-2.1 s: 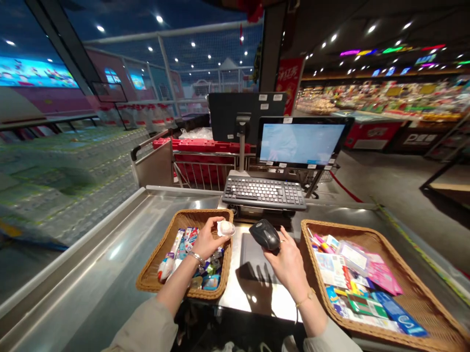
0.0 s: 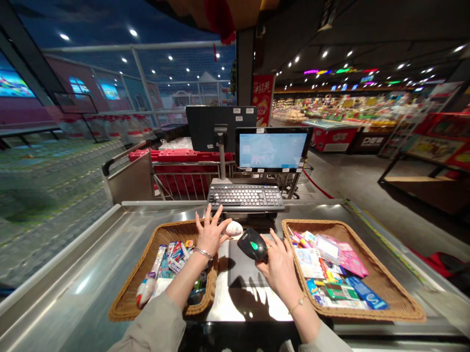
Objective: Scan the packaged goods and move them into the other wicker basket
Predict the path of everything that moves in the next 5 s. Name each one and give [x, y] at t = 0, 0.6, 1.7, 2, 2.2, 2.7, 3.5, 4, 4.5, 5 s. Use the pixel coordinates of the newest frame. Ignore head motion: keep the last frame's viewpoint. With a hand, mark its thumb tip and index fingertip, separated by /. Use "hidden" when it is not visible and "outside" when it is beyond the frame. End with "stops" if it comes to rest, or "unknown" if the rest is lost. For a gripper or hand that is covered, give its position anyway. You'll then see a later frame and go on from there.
black barcode scanner: [253, 244] [283, 237] [366, 260] [366, 259] [346, 255] [303, 247] [247, 237] [241, 240] [240, 241] [245, 241]
blue, white and orange chocolate egg: [234, 230] [249, 225] [308, 252] [344, 269] [375, 283] stops
white and red chocolate box: [162, 286] [162, 286] [162, 286] [162, 286] [162, 286] [162, 286] [162, 286] [162, 286] [161, 302] [171, 275]
left hand: [231, 236]/[232, 221] [249, 232]/[249, 217] [317, 257]/[323, 239] [327, 255]/[330, 237] [311, 247]/[312, 230] [255, 236]/[255, 220] [186, 250]/[186, 237] [174, 276]/[176, 266] [170, 294]/[169, 283] [180, 263]/[176, 261]
right hand: [264, 260]/[256, 245] [287, 252]/[293, 237] [362, 272]/[372, 268] [361, 270]/[374, 266] unknown

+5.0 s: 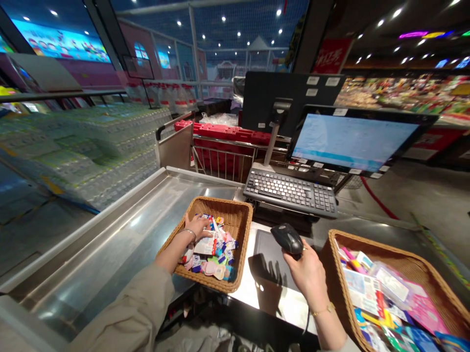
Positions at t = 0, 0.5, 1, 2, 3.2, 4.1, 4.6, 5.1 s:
black barcode scanner: [287, 240] [289, 240] [292, 242] [298, 240] [314, 247] [380, 274] [444, 312] outside
white and red chocolate box: [205, 244] [209, 241] [210, 243] [252, 219] [285, 227] [321, 238] [352, 256] [373, 279]
left hand: [211, 236]/[208, 232] [208, 253]/[212, 232] [206, 259]/[212, 234] [249, 234]/[252, 206] [281, 239]/[291, 212] [320, 253]/[333, 222] [353, 273]/[373, 242] [371, 295]/[411, 275]
right hand: [288, 251]/[289, 245] [289, 251]/[289, 246] [294, 255]/[294, 248] [305, 257]/[304, 242] [325, 269]/[321, 250] [383, 293]/[394, 276] [441, 332]/[455, 321] outside

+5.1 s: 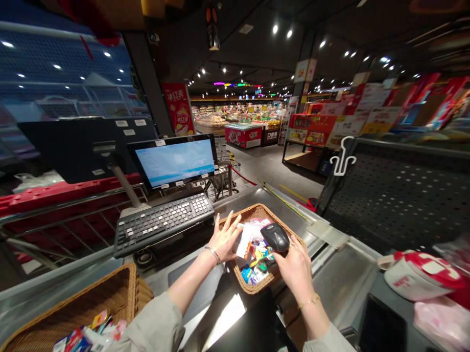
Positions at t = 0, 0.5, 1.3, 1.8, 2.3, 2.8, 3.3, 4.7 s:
black barcode scanner: [275, 238] [274, 236] [220, 239] [198, 248] [181, 263] [175, 273] [172, 276] [177, 275]
white and red chocolate box: [244, 242] [254, 244] [270, 247] stops
left hand: [240, 258]/[245, 228] [242, 244]/[243, 224] [186, 258]/[185, 239] [147, 287]/[147, 266] [112, 325]/[107, 304] outside outside outside
right hand: [277, 249]/[280, 239] [274, 248]/[279, 238] [223, 250]/[225, 240] [201, 260]/[204, 248] [185, 275]/[188, 265] [178, 284]/[180, 276] [176, 286]/[179, 277] [181, 285]/[185, 275]

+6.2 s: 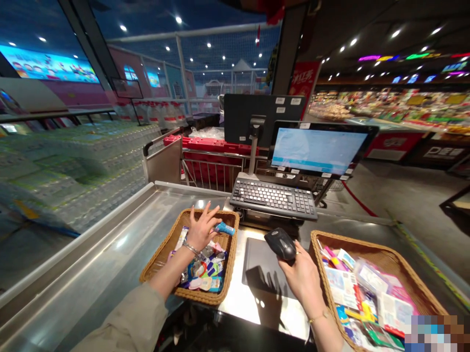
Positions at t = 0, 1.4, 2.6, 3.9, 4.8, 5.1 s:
black barcode scanner: [281, 245] [277, 249] [331, 262] [466, 335] [380, 278] [345, 265]
blue candy tube: [225, 229] [248, 223] [281, 227] [362, 301] outside outside
left hand: [216, 229]/[221, 223] [244, 221]/[250, 217] [279, 224]/[286, 221] [365, 285]/[390, 290] [314, 248]/[329, 243] [291, 242]/[301, 234]
right hand: [284, 259]/[284, 248] [286, 267]/[280, 247] [334, 278]/[338, 263] [461, 349]/outside [376, 290]/[380, 283] unknown

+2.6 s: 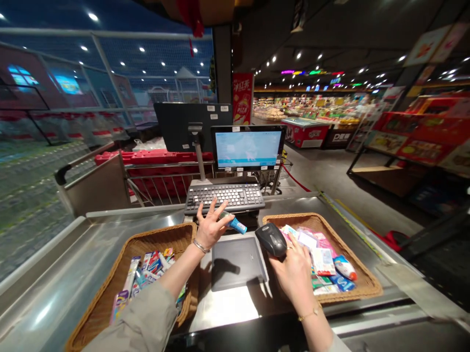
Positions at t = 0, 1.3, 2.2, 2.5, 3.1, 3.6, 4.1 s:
black barcode scanner: [271, 241] [348, 258] [303, 240] [281, 239] [244, 238] [231, 245] [228, 247]
blue candy tube: [236, 224] [304, 262] [341, 282] stops
left hand: [229, 222]/[233, 218] [297, 250]/[311, 246] [259, 234]/[268, 226] [240, 235]/[247, 225] [194, 248]/[199, 237] [162, 270]/[169, 256] [157, 295]/[158, 278]
right hand: [274, 254]/[276, 239] [346, 269]/[355, 260] [300, 250]/[304, 244] unknown

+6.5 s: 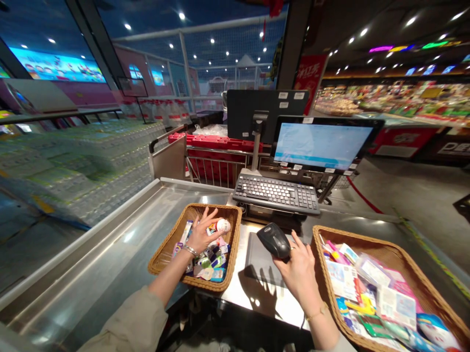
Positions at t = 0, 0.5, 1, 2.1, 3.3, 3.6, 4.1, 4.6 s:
black barcode scanner: [274, 242] [274, 247] [280, 250] [285, 250] [381, 270] [417, 290] [449, 314] [380, 268]
white and orange chocolate egg: [222, 226] [242, 224] [250, 225] [259, 223] [337, 243] [360, 263] [376, 275] hidden
left hand: [221, 231]/[221, 220] [240, 231]/[241, 216] [248, 232]/[248, 216] [256, 230]/[257, 213] [335, 253]/[335, 233] [361, 274]/[361, 255] [379, 283]/[386, 260] [333, 249]/[332, 229]
right hand: [279, 256]/[277, 242] [284, 263]/[278, 247] [290, 266]/[283, 250] [296, 267]/[289, 252] [375, 280]/[382, 276] [407, 297]/[415, 300] [439, 321]/[453, 325] [372, 275]/[378, 277]

